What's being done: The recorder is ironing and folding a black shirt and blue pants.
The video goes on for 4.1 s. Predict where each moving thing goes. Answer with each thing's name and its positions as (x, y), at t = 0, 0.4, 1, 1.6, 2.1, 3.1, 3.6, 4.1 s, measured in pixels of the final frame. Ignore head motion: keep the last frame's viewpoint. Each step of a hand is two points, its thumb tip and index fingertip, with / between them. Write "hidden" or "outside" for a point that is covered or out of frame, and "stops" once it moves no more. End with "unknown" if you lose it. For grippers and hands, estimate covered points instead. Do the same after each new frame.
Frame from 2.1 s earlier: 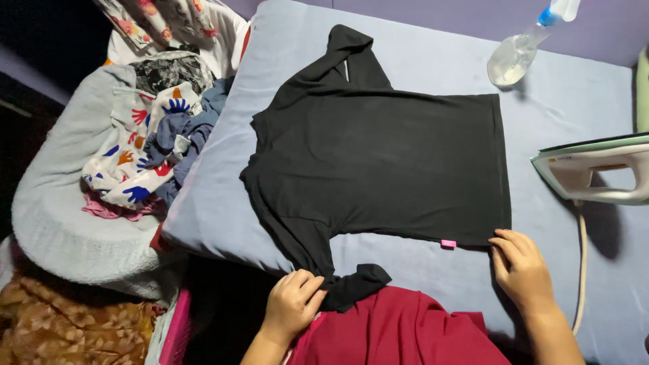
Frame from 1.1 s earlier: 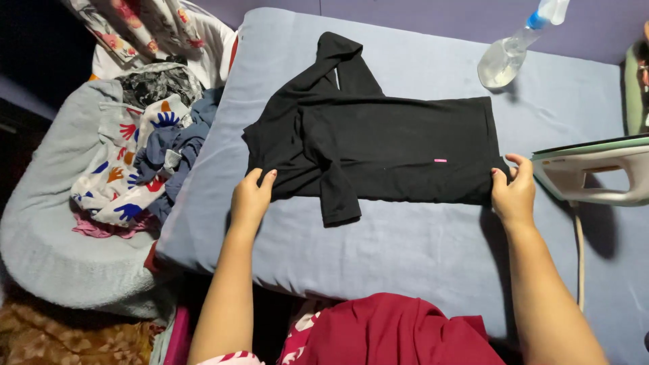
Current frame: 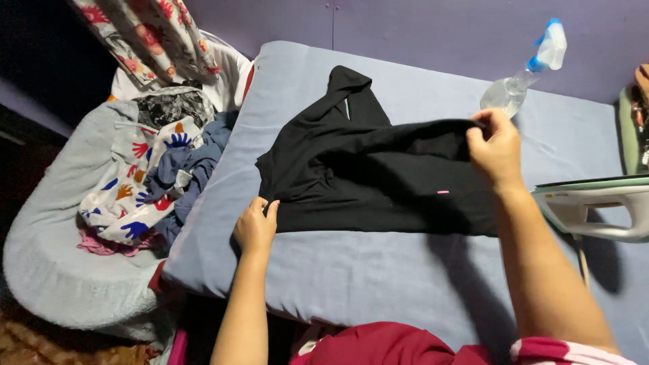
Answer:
black long-sleeved shirt: (377, 180) (380, 182) (374, 182) (374, 183) (374, 183) (375, 180) (380, 203) (380, 201)
left hand: (277, 201)/(264, 205) (272, 200)/(262, 204) (286, 204)/(274, 190) (287, 186)/(286, 185) (287, 193)/(284, 188) (261, 212)/(252, 211) (247, 226)/(237, 218) (215, 217)/(205, 223)
right hand: (468, 131)/(467, 124) (506, 70)/(501, 73) (467, 162)/(479, 161) (499, 56)/(504, 53) (479, 40)/(471, 39) (508, 221)/(514, 230) (523, 261)/(529, 262) (524, 255)/(540, 240)

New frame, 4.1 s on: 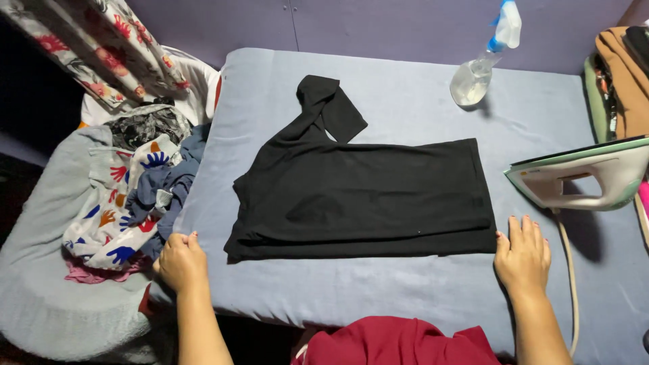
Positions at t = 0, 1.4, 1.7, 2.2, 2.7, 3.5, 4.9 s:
white and mint green iron: (582, 177) (577, 182) (564, 182) (407, 219) (319, 222) (465, 222) (585, 158)
left hand: (194, 234)/(185, 242) (380, 247)/(368, 211) (340, 249)/(322, 216) (250, 235)/(245, 227) (244, 238)/(242, 229) (348, 226)/(332, 196) (287, 165)/(267, 150)
right hand: (502, 236)/(515, 219) (573, 202)/(612, 191) (580, 194)/(585, 189) (426, 211)/(428, 194) (323, 214)/(336, 206) (472, 206)/(492, 207) (601, 181)/(628, 178)

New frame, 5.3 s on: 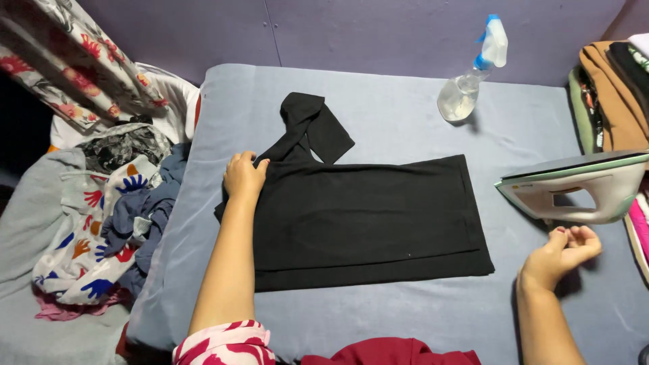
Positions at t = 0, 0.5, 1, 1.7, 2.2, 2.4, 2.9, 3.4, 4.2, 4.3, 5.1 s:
black long-sleeved shirt: (353, 221) (356, 221) (356, 237) (349, 240) (351, 246) (355, 241) (358, 245) (357, 245) (360, 249) (359, 250) (356, 244)
left hand: (267, 160)/(252, 155) (250, 148)/(248, 153) (259, 223)/(251, 215) (258, 226)/(249, 216) (250, 229)/(256, 220) (239, 216)/(243, 206) (244, 198)/(234, 197) (244, 195)/(234, 193) (286, 207)/(281, 222) (290, 216)/(278, 228) (370, 257)/(355, 218)
right hand: (557, 227)/(574, 221) (455, 163)/(451, 156) (470, 214)/(462, 206) (356, 131)/(362, 127) outside outside outside outside (492, 230)/(475, 217) (484, 225)/(469, 215) (465, 197)/(466, 191)

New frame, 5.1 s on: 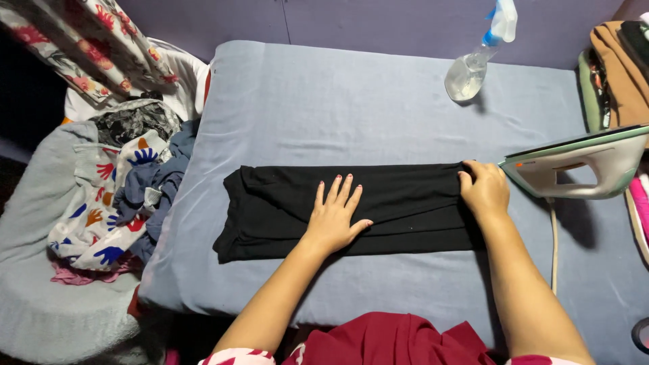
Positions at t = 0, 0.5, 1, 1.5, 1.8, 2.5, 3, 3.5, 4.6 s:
white and mint green iron: (578, 166) (578, 166) (560, 167) (365, 189) (296, 196) (393, 191) (514, 201) (576, 172) (553, 192)
left hand: (370, 222)/(357, 185) (355, 206)/(336, 175) (262, 170)/(245, 158) (239, 162)/(231, 169) (234, 162)/(226, 170) (333, 199)/(307, 174) (338, 201)/(311, 174) (407, 222)/(392, 184) (407, 209)/(391, 173)
right hand: (466, 170)/(467, 164) (483, 178)/(489, 174) (564, 187)/(590, 178) (373, 178)/(381, 167) (280, 187)/(297, 182) (384, 168)/(403, 170) (523, 175)/(548, 184) (589, 190)/(605, 185) (445, 179)/(462, 170)

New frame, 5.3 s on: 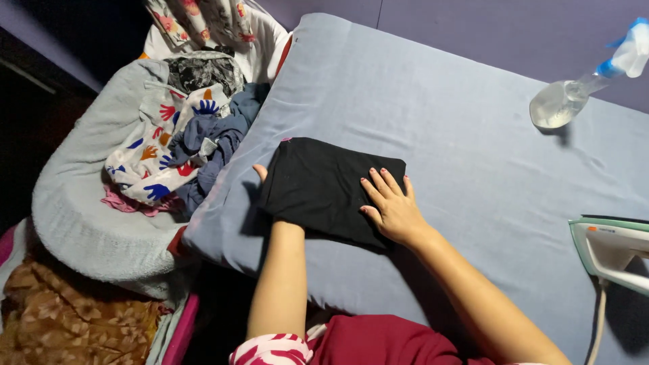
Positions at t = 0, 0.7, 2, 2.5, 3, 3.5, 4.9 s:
black long-sleeved shirt: (335, 193) (341, 197) (484, 222) stops
white and mint green iron: (615, 253) (615, 253) (615, 253) (563, 224) (576, 246) (480, 230) (583, 253)
left hand: (259, 160)/(302, 141) (308, 168)/(283, 164) (240, 172)/(228, 176) (486, 228)/(474, 186) (466, 235)/(453, 188) (383, 176)/(377, 160) (465, 217)/(448, 179)
right hand: (364, 209)/(365, 179) (386, 182)/(404, 175) (633, 304)/outside (617, 205)/(642, 198) (615, 217)/(640, 223) (518, 200)/(535, 198) (615, 226)/(640, 234)

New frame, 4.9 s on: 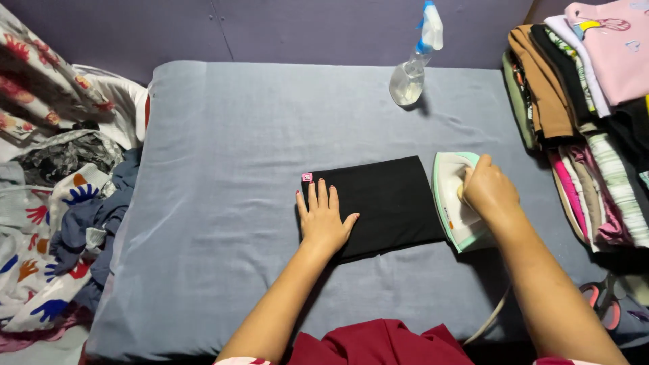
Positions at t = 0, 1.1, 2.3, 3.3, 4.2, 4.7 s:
black long-sleeved shirt: (373, 208) (382, 206) (356, 198) stops
white and mint green iron: (461, 199) (531, 216) (531, 216) (404, 179) (418, 230) (418, 227)
left hand: (357, 212)/(330, 185) (413, 159)/(422, 141) (282, 182)/(268, 171) (354, 203)/(336, 174) (333, 197)/(308, 175) (377, 179)/(384, 161)
right hand: (467, 170)/(485, 168) (479, 251)/(504, 236) (500, 271)/(529, 264) (408, 157)/(424, 145) (424, 211)/(434, 188) (428, 213)/(440, 188)

